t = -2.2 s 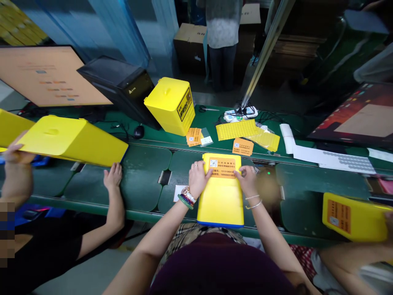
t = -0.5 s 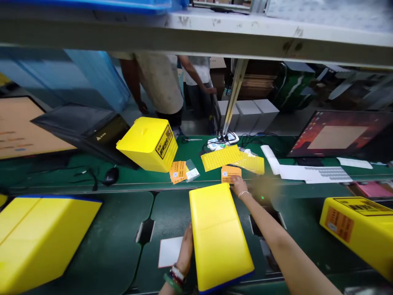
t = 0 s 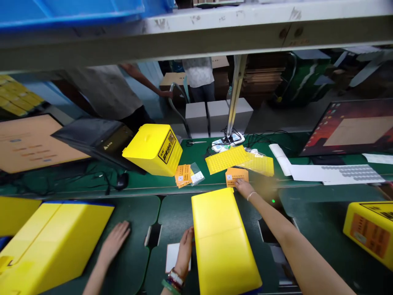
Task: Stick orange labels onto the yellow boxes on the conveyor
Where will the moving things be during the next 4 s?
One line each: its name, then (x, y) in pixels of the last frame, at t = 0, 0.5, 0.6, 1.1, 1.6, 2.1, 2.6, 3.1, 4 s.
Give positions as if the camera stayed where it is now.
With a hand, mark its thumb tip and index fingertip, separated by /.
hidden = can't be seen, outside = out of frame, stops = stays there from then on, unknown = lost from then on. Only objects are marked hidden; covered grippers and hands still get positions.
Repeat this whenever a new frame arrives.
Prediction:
orange label with QR code: (237, 176) (234, 178) (234, 181) (206, 233) (204, 246) (221, 246) (215, 245) (219, 220) (221, 209)
white label backing paper: hidden hidden hidden hidden (197, 232) (182, 265) (177, 260) stops
left hand: (192, 229)/(196, 226) (186, 223)/(189, 221) (188, 222)/(191, 220) (199, 249)/(203, 252) (177, 266)/(180, 264) (167, 272)/(166, 265) (196, 268)/(203, 250) (201, 230)/(200, 231) (205, 217)/(205, 224)
right hand: (238, 186)/(234, 183) (235, 175)/(233, 176) (233, 173)/(231, 174) (218, 246)/(212, 241) (217, 250)/(221, 249) (235, 259)/(236, 253) (239, 248)/(241, 237) (236, 221)/(239, 222) (236, 210)/(237, 211)

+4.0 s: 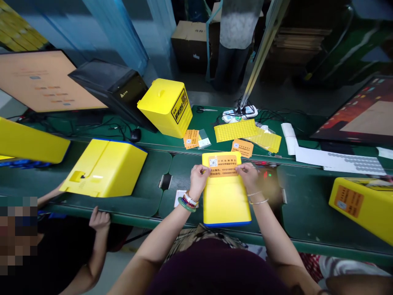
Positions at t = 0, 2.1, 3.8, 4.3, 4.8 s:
yellow box with blue base: (225, 190) (220, 178) (329, 202) stops
yellow box with blue base: (106, 169) (106, 169) (106, 169) (106, 169) (179, 181)
dark green conveyor tray: (185, 180) (185, 180) (223, 201) (341, 285) (341, 285)
left hand: (209, 169)/(208, 174) (192, 186)/(209, 186) (192, 183)/(186, 181) (239, 214)/(236, 201) (160, 188)/(155, 172)
right hand: (236, 167)/(237, 169) (216, 178)/(224, 161) unknown

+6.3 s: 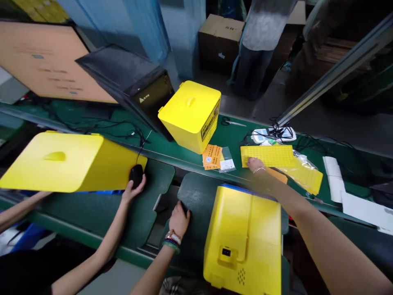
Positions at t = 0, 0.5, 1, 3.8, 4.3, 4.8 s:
yellow box with blue base: (244, 239) (244, 239) (244, 239) (263, 245) (265, 259) outside
left hand: (187, 210)/(180, 202) (201, 218)/(198, 208) (214, 224)/(216, 213) unknown
right hand: (247, 163)/(249, 163) (247, 163)/(249, 159) (255, 170)/(258, 166) (252, 278)/(250, 263) outside/(274, 289) unknown

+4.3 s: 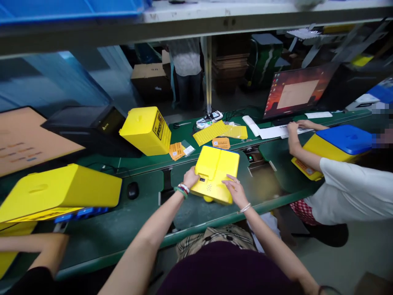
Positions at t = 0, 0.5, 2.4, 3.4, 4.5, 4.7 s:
yellow box with blue base: (215, 174) (233, 187) (224, 182) stops
orange label with QR code: (221, 143) (221, 143) hidden (200, 174) (206, 168) (205, 164)
left hand: (200, 177)/(200, 168) (216, 174)/(226, 173) (200, 181)/(201, 175) (211, 183)/(213, 184) (183, 207)/(184, 209) (184, 208)/(182, 207)

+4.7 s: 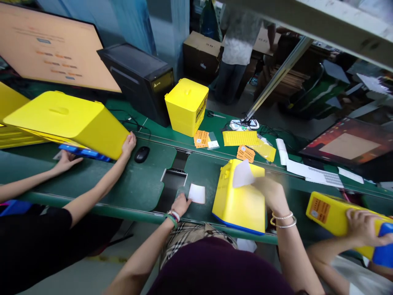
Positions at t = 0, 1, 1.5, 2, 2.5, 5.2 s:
orange label with QR code: (243, 174) (258, 186) (252, 174) (252, 174) (251, 173) hidden
white label backing paper: (197, 193) (207, 189) stops
left hand: (191, 198)/(189, 196) (245, 184)/(241, 185) (240, 174)/(238, 178) stops
right hand: (256, 181)/(252, 183) (273, 195)/(270, 197) (264, 182)/(263, 184) (264, 181)/(262, 183) (263, 180)/(262, 182) (259, 166)/(254, 167)

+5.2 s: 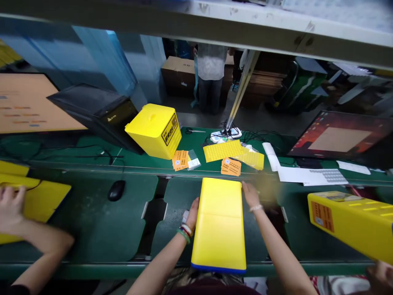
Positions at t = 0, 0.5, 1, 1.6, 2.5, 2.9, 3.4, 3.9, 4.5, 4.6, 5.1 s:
orange label with QR code: (231, 167) (231, 167) (228, 177) (220, 205) (195, 221) (241, 191) (212, 215) (229, 208) (225, 197) stops
white label backing paper: (186, 216) (193, 221) (186, 214) (173, 225) (173, 225) hidden hidden hidden hidden hidden hidden
white label backing paper: hidden hidden hidden hidden (205, 239) (181, 221) stops
right hand: (242, 184)/(239, 186) (235, 172)/(231, 169) unknown

